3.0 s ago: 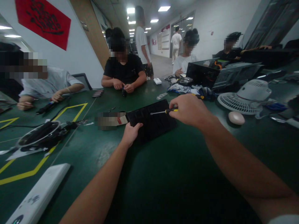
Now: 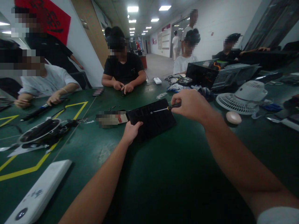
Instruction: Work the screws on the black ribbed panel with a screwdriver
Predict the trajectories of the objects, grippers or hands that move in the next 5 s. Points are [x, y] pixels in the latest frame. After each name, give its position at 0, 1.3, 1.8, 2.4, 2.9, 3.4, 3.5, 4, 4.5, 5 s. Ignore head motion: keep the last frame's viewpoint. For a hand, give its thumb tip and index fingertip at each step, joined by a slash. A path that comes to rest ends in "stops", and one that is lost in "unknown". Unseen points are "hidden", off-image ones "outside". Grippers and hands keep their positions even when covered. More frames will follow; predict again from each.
yellow and black screwdriver: [169, 108] [167, 108] [167, 109] [171, 107] [169, 105] [172, 130] [172, 129] [165, 111] [160, 101] [158, 101]
small silver screw: [151, 113] [151, 112] [151, 113] [162, 130] [173, 133] hidden hidden hidden hidden [158, 130]
right hand: [175, 108]/[172, 105] [170, 108]/[169, 107] [169, 107]/[172, 109] [175, 109]/[174, 105] [168, 120]/[173, 114] [171, 136]/[173, 136] [170, 137]/[173, 135] [161, 126]/[165, 121] [154, 114]/[158, 108] [156, 112]/[157, 109]

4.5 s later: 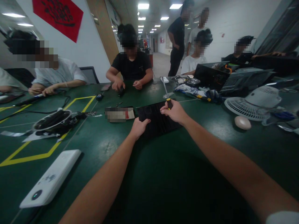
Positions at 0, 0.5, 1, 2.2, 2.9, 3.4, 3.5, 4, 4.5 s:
yellow and black screwdriver: [169, 100] [167, 100] [178, 135] [166, 148] [172, 111] [170, 98] [168, 99] stops
small silver screw: hidden [165, 128] [177, 156] hidden hidden hidden hidden hidden hidden
right hand: [161, 113]/[166, 107] [163, 110]/[165, 108] [180, 151]/[178, 146] [163, 169]/[164, 159] [163, 129]/[170, 121] [159, 109]/[167, 105] [160, 111]/[166, 106] [160, 112]/[166, 106] [160, 112]/[164, 107]

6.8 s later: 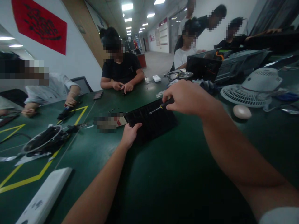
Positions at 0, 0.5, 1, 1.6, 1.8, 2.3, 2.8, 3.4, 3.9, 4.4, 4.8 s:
right hand: [169, 105]/[164, 103] [170, 105]/[165, 104] [169, 105]/[165, 103] [170, 105]/[167, 104] [168, 106]/[168, 105] [168, 103]/[168, 105] [169, 106]/[165, 103] [167, 103]/[168, 104] [172, 102]/[170, 99] [171, 105]/[168, 102] [170, 105]/[167, 103]

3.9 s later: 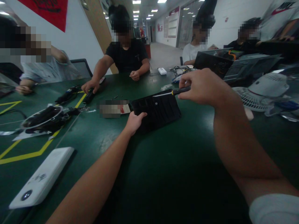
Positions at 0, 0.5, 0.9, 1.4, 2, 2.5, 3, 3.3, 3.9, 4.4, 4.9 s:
yellow and black screwdriver: [174, 93] [173, 97] [173, 98] [174, 97] [176, 96] [173, 96] [173, 97] [174, 98] [176, 97] [170, 92] [204, 102]
right hand: [180, 95]/[178, 92] [178, 97]/[175, 94] [178, 98]/[174, 95] [176, 97]/[176, 96] [183, 97]/[177, 94] [181, 97]/[175, 94] [177, 98]/[175, 96] [176, 98]/[177, 97] [182, 100]/[179, 96] [176, 96]/[178, 94] [204, 103]/[204, 105]

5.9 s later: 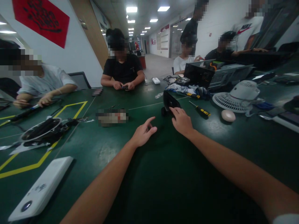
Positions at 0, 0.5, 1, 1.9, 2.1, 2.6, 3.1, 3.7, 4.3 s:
black ribbed panel: [172, 105] [188, 97] [198, 97] [162, 101] [144, 114] [146, 117] [149, 120] [157, 143] [158, 144]
small black plastic block: [164, 111] [180, 102] [178, 105] [176, 106] [176, 106] [175, 107] [174, 104] [177, 105] [177, 105]
left hand: [156, 127]/[155, 118] [157, 130]/[156, 130] [157, 131]/[156, 131] [158, 127]/[152, 115] [152, 123]/[150, 119] unknown
right hand: [174, 117]/[169, 107] [193, 104]/[192, 101] [196, 101]/[198, 98] [164, 113]/[162, 107] [143, 136]/[140, 121] [171, 108]/[176, 101] [173, 106]/[173, 102] [174, 106]/[176, 104] [174, 107]/[175, 105]

